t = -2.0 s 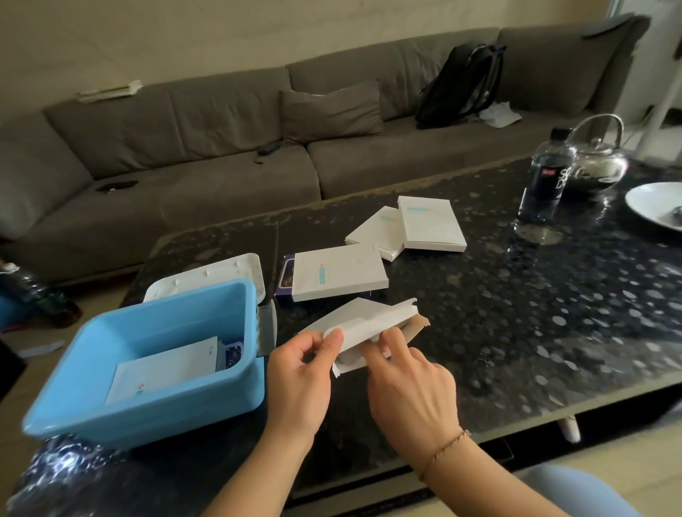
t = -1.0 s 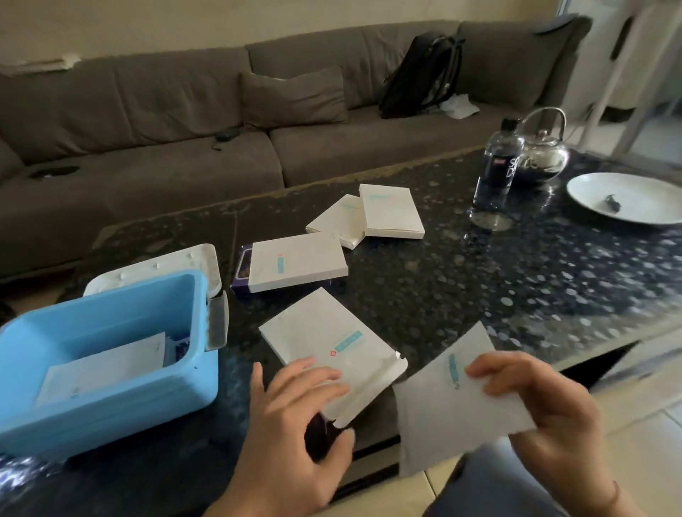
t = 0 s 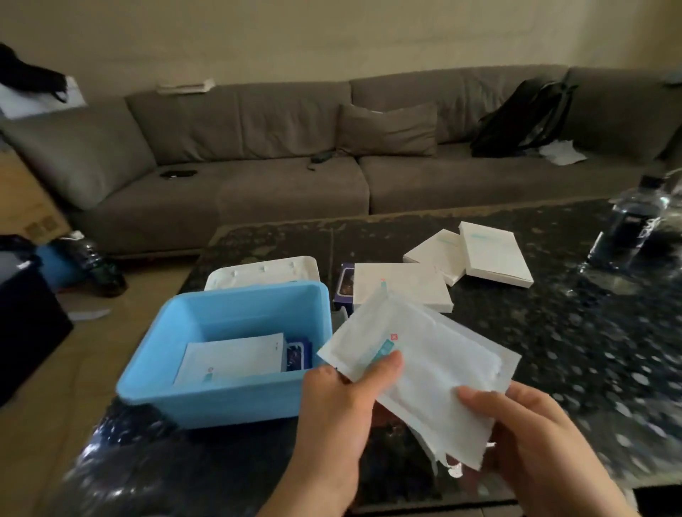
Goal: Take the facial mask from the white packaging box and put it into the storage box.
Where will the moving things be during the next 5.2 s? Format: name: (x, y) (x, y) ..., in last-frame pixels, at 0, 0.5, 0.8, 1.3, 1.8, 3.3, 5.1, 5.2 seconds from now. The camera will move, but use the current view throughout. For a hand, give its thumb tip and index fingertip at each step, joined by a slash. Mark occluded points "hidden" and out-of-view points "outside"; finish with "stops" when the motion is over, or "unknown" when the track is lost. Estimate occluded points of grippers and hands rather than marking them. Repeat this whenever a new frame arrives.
white facial mask box: (439, 456) (439, 456) (439, 456) (439, 456) (439, 456) (448, 356) (472, 424) (472, 424)
white facial mask sachet: (421, 373) (312, 289) (260, 338) (262, 359) (260, 361) (225, 350) stops
white facial mask sachet: hidden hidden hidden hidden hidden hidden outside (646, 448)
left hand: (406, 356)/(390, 338) (200, 308)/(178, 282) (204, 320)/(211, 306) (209, 353)/(229, 344) (213, 346)/(225, 346) (407, 346)/(409, 365) (664, 472)/(681, 479) (624, 438)/(621, 433)
right hand: (451, 402)/(431, 399) (301, 284)/(301, 267) (244, 323)/(247, 313) (251, 352)/(266, 341) (255, 356)/(266, 363) (445, 384)/(431, 377) outside outside/(676, 485)

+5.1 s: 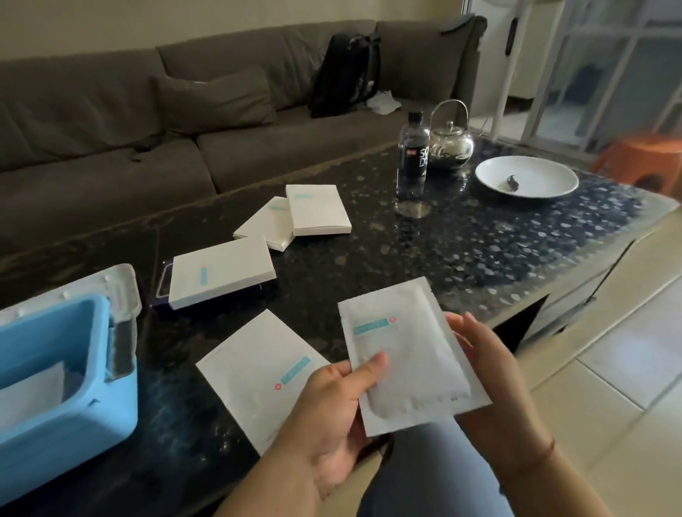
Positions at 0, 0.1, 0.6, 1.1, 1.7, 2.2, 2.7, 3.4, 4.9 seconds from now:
white facial mask box: (266, 373) (266, 373) (266, 373) (266, 373) (266, 373) (266, 373) (266, 373) (230, 388) (219, 368)
white facial mask sachet: (410, 355) (380, 345) (311, 363) (158, 352) outside (4, 413) (16, 412) outside outside
left hand: (393, 358)/(407, 358) (369, 343)/(373, 339) (279, 354)/(286, 339) (72, 360)/(47, 312) outside outside outside (223, 437)/(224, 424) (227, 406)/(231, 404)
right hand: (519, 298)/(477, 315) (472, 334)/(409, 363) (312, 397)/(307, 400) (168, 350)/(161, 356) outside outside outside/(41, 414) (147, 304)/(133, 306) (302, 442)/(299, 445)

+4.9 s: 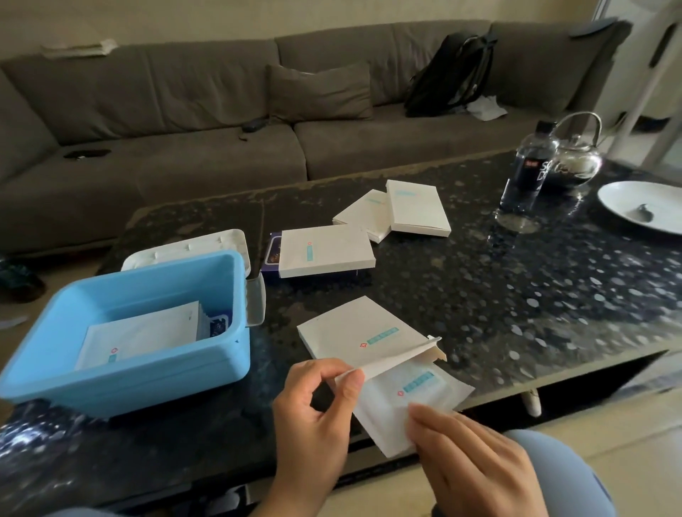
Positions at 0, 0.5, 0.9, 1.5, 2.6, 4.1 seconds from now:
white facial mask box: (364, 339) (364, 354) (364, 354) (364, 354) (364, 354) (363, 333)
white facial mask sachet: (407, 400) (538, 468) (464, 398) (257, 338) (154, 330) (139, 339)
left hand: (358, 375)/(357, 375) (402, 469)/(400, 427) (459, 395)/(463, 393) (222, 306)/(228, 287) (145, 350)/(152, 300) (370, 363)/(363, 365)
right hand: (420, 428)/(412, 430) (534, 424)/(558, 423) (490, 339)/(476, 329) (267, 375)/(273, 373) (149, 339)/(177, 294) (422, 282)/(421, 286)

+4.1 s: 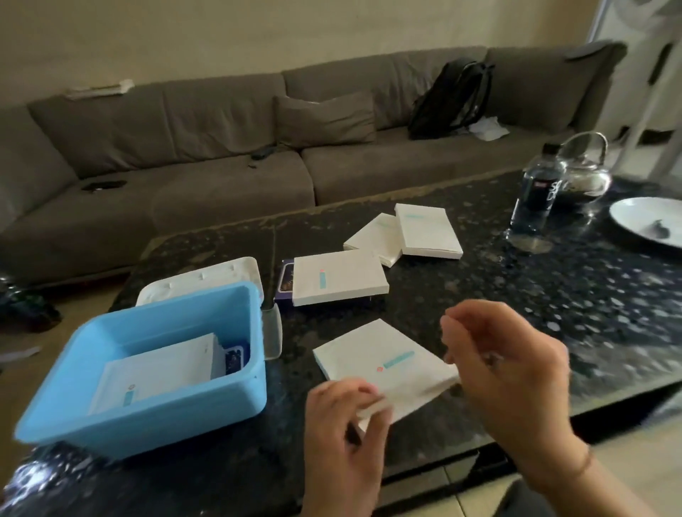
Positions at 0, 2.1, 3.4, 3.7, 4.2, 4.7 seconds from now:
white facial mask box: (384, 368) (350, 379) stops
white facial mask sachet: hidden (449, 370) (148, 306) (147, 343) (140, 374) (156, 374)
left hand: (392, 399)/(385, 401) (425, 379)/(435, 370) (104, 328)/(120, 313) (52, 324)/(44, 298) (97, 351)/(107, 331) (118, 374)/(127, 360)
right hand: (444, 317)/(443, 320) (512, 314)/(435, 360) (193, 276)/(190, 271) (177, 314)/(182, 306) (165, 357)/(173, 351) (178, 370)/(198, 353)

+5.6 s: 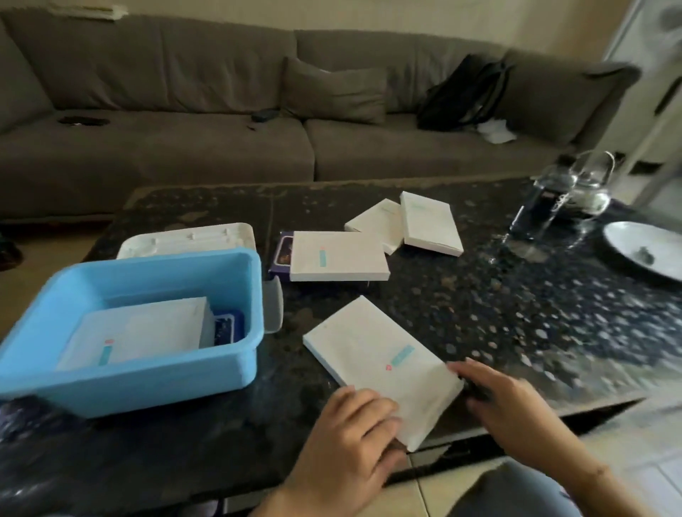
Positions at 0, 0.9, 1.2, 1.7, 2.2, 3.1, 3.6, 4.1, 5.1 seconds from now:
white facial mask box: (382, 365) (394, 379) (393, 380) (395, 381) (396, 383) (393, 380) (389, 380) (385, 373) (363, 239)
left hand: (402, 460)/(401, 431) (364, 333)/(362, 309) (364, 336)/(368, 317) (367, 339)/(369, 335) (378, 350)/(370, 346) (392, 343)/(390, 337) (391, 334)/(395, 328) (399, 332)/(392, 318) (375, 271)/(331, 239)
right hand: (469, 401)/(438, 365) (456, 327)/(437, 321) (445, 335)/(434, 328) (468, 351)/(459, 350) (477, 359)/(458, 345) (401, 337)/(400, 331) (404, 336)/(401, 320) (406, 355)/(399, 339) (404, 255)/(389, 247)

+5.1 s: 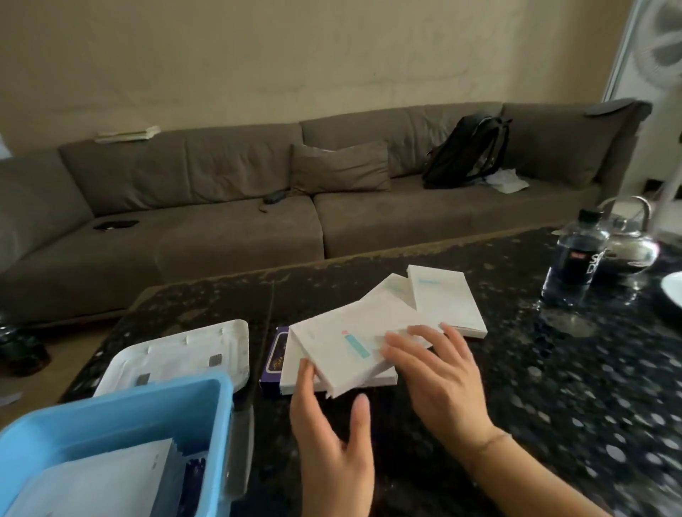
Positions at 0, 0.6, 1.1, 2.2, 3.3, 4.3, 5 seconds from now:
white facial mask box: (357, 339) (350, 348) stops
white facial mask box: (448, 300) (448, 300) (455, 302) outside outside outside outside
left hand: (367, 391)/(312, 353) (381, 416)/(348, 366) (437, 449)/(409, 400) outside outside/(208, 498) outside outside
right hand: (405, 360)/(386, 350) (437, 339)/(439, 289) (466, 346)/(457, 307) outside outside outside/(256, 514) (300, 486)/(281, 515)

